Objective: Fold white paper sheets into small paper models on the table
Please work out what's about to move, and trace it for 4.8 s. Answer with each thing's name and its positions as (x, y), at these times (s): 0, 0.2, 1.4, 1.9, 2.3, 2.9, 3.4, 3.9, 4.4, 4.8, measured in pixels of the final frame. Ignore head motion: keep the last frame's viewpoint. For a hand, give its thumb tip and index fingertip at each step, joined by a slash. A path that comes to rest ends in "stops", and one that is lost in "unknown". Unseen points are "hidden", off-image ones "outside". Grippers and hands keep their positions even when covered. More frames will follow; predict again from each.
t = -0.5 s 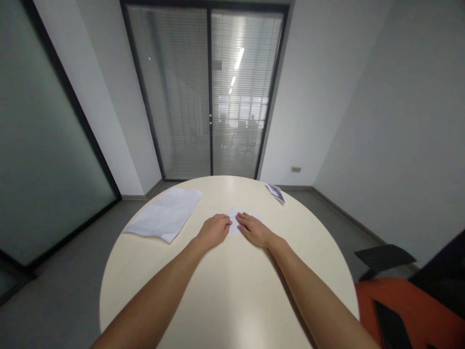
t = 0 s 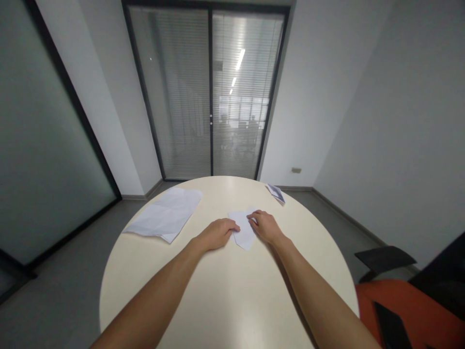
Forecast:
folded white paper: (243, 229) (242, 226) (244, 234) (231, 216) stops
left hand: (230, 231)/(241, 231) (229, 231)/(242, 232) (233, 237)/(240, 238) (228, 228)/(235, 223) (228, 228)/(235, 221) (229, 231)/(236, 223) (231, 231)/(237, 225) (231, 233)/(238, 226) stops
right hand: (250, 220)/(247, 218) (244, 225)/(243, 217) (247, 224)/(245, 216) (243, 226)/(239, 224) (241, 232)/(238, 224) (243, 225)/(240, 225) (245, 223)/(244, 225) (246, 223)/(246, 225) (246, 223)/(246, 226) (248, 226)/(242, 226)

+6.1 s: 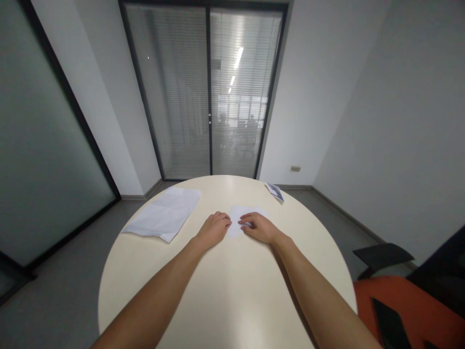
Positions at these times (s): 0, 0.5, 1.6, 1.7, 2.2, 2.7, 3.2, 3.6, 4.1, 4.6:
left hand: (229, 225)/(232, 226) (231, 225)/(228, 228) (236, 233)/(231, 220) (236, 234)/(231, 220) (236, 231)/(231, 221) (235, 231)/(231, 221) (234, 229)/(230, 222) (230, 228)/(227, 219) (227, 226)/(226, 223) (227, 221)/(222, 226)
right hand: (243, 227)/(239, 223) (244, 228)/(238, 227) (262, 216)/(264, 214) (262, 216)/(264, 213) (261, 216)/(258, 213) (261, 216)/(256, 216) (254, 218)/(253, 217) (246, 224)/(251, 212) (246, 225)/(250, 212) (247, 225)/(249, 217)

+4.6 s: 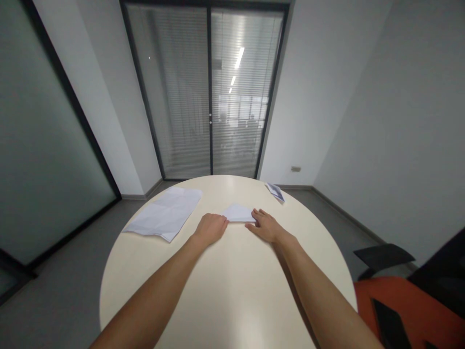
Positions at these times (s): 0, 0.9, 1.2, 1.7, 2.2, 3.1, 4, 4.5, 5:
left hand: (227, 221)/(223, 225) (230, 228)/(227, 224) (226, 225)/(225, 225) (221, 221)/(223, 225) (221, 217)/(221, 221) (219, 218)/(222, 212) (217, 219)/(224, 210) (221, 222)/(228, 222) (223, 222)/(230, 223)
right hand: (247, 225)/(250, 217) (254, 221)/(252, 218) (255, 221)/(253, 218) (260, 222)/(255, 224) (258, 218)/(257, 220) (259, 217)/(262, 219) (261, 217)/(260, 218) (263, 216)/(260, 212) (261, 217)/(254, 214)

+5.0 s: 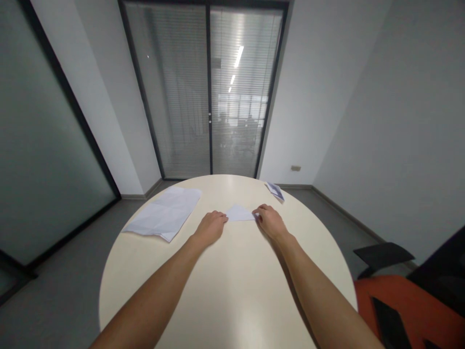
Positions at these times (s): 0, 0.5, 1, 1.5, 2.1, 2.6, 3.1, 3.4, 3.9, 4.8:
left hand: (222, 222)/(229, 223) (223, 223)/(231, 223) (223, 223)/(231, 222) (224, 224)/(231, 222) (227, 222)/(231, 221) (227, 222)/(229, 221) (227, 221)/(229, 222) (227, 221)/(229, 222) (227, 220)/(228, 221) (229, 215)/(221, 194)
right hand: (261, 216)/(253, 214) (241, 226)/(237, 215) (246, 223)/(246, 212) (239, 227)/(235, 216) (244, 223)/(242, 212) (246, 224)/(242, 215) (243, 222)/(240, 217) (242, 220)/(239, 220) (242, 218)/(240, 218) (249, 210)/(242, 207)

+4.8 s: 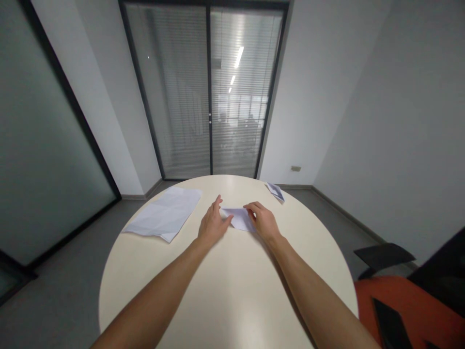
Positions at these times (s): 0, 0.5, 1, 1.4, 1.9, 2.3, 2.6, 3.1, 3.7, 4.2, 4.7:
left hand: (230, 216)/(221, 195) (227, 213)/(229, 208) (224, 211)/(227, 209) (221, 211)/(225, 207) (223, 211)/(226, 208) (227, 212)/(230, 211) (233, 219)/(234, 211) (230, 215)/(233, 213) (231, 216)/(233, 213) (232, 216)/(236, 215) (232, 214)/(236, 211)
right hand: (250, 211)/(243, 208) (251, 207)/(246, 206) (246, 208)/(244, 202) (250, 224)/(239, 207) (246, 222)/(242, 223) (245, 218)/(243, 217) (246, 215)/(245, 213) (246, 213)/(248, 206) (244, 213)/(243, 203) (240, 216)/(242, 211) (241, 214)/(241, 214)

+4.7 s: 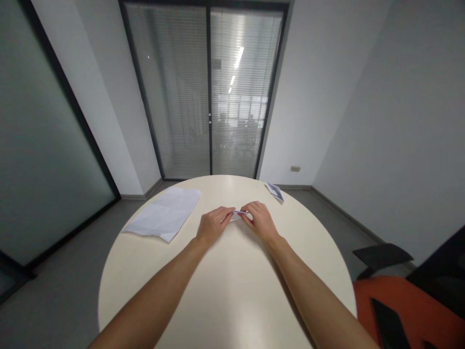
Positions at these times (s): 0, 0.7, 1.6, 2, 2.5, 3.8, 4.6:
folded white paper: (238, 215) (241, 224) (238, 227) (239, 227) (236, 226) (239, 226) (241, 226)
left hand: (231, 215)/(235, 211) (234, 233)/(239, 235) (233, 229)/(235, 225) (233, 230)/(234, 227) (233, 229)/(232, 226) (232, 230)/(239, 229) (235, 232)/(237, 227)
right hand: (240, 214)/(240, 214) (257, 226)/(242, 222) (235, 231)/(237, 215) (242, 224)/(241, 214) (237, 228)/(234, 217) (236, 233)/(236, 218) (246, 220)/(241, 217)

